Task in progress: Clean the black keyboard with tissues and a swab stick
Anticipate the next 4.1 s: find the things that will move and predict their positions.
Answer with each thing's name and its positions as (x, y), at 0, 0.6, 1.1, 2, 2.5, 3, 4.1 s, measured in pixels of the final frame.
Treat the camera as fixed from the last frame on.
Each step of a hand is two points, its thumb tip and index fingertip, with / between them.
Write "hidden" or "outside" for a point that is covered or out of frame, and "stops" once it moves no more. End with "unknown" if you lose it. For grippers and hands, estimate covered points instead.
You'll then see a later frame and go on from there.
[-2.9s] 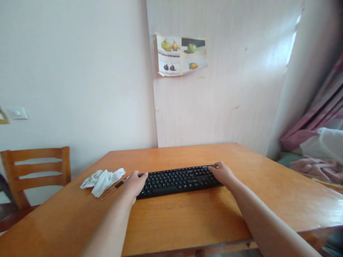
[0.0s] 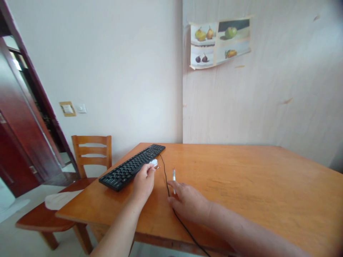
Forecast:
small white cleaning brush: (174, 182) (166, 173) (156, 173) (156, 178) (156, 181) stops
left hand: (154, 168)/(154, 167) (168, 174)/(166, 172) (155, 176)/(154, 179) (173, 171)/(173, 174) (149, 159)/(147, 157) (107, 174)/(108, 176) (106, 175)/(105, 172)
right hand: (171, 200)/(167, 185) (167, 194)/(163, 183) (170, 198)/(166, 187) (222, 164)/(222, 159) (190, 179)/(188, 170) (169, 194)/(166, 182) unknown

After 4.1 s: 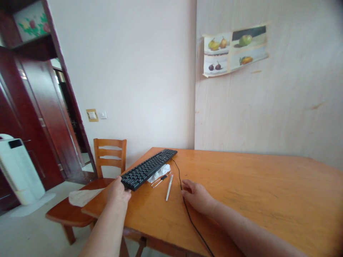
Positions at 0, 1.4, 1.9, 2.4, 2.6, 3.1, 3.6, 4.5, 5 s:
black wired keyboard: (151, 166) (213, 157) (230, 172) (231, 177) (234, 166) (235, 178) (239, 183) (234, 181) (234, 181)
left hand: (123, 176)/(122, 174) (165, 158)/(170, 155) (182, 159)/(186, 159) (187, 155)/(190, 154) (191, 151)/(192, 149) (194, 171)/(195, 166) (203, 168)/(198, 164) (227, 183)/(214, 170) (232, 186)/(221, 169)

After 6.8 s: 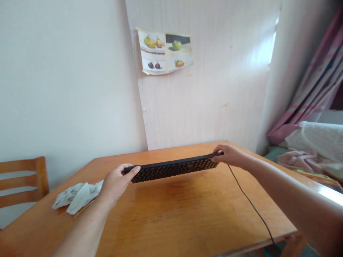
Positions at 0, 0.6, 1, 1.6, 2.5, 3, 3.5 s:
black wired keyboard: (174, 168) (172, 171) (172, 171) (173, 173) (176, 182) stops
right hand: (212, 159)/(214, 156) (214, 162)/(212, 151) (216, 153)/(214, 158) (216, 158)/(216, 162) (213, 165)/(212, 171) (213, 168)/(217, 178) (212, 169)/(216, 179)

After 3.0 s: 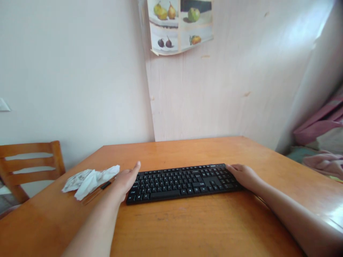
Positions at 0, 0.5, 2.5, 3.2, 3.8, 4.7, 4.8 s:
small white cleaning brush: hidden hidden (115, 184) (156, 193) (187, 154) (159, 161) (154, 161)

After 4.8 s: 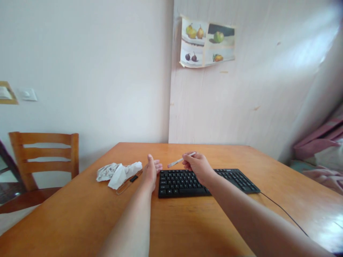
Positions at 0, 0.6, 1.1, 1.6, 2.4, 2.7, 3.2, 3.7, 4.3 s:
small white cleaning brush: (182, 159) (175, 164) (202, 161) (182, 164) (213, 157) (208, 162) (233, 161) (237, 163) (217, 164)
right hand: (182, 155)/(185, 158) (176, 161)/(177, 164) (199, 156)/(201, 159) (184, 158)/(185, 161) (213, 153)/(214, 156) (210, 157)/(210, 159) (233, 157)/(233, 159) (238, 157)/(238, 159) (220, 158)/(220, 162)

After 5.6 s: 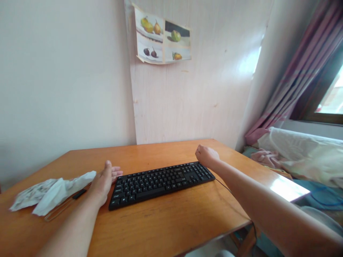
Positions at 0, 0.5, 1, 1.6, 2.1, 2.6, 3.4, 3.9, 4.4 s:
small white cleaning brush: hidden (171, 160) (139, 167) (132, 169) (175, 160) (201, 157) (175, 164) (142, 170) (123, 171)
right hand: (198, 151)/(198, 154) (172, 154)/(172, 159) (140, 160)/(141, 166) (133, 163)/(134, 169) (176, 155)/(176, 159) (202, 151)/(201, 153) (174, 157)/(175, 160) (142, 163)/(143, 169) (122, 168)/(121, 172)

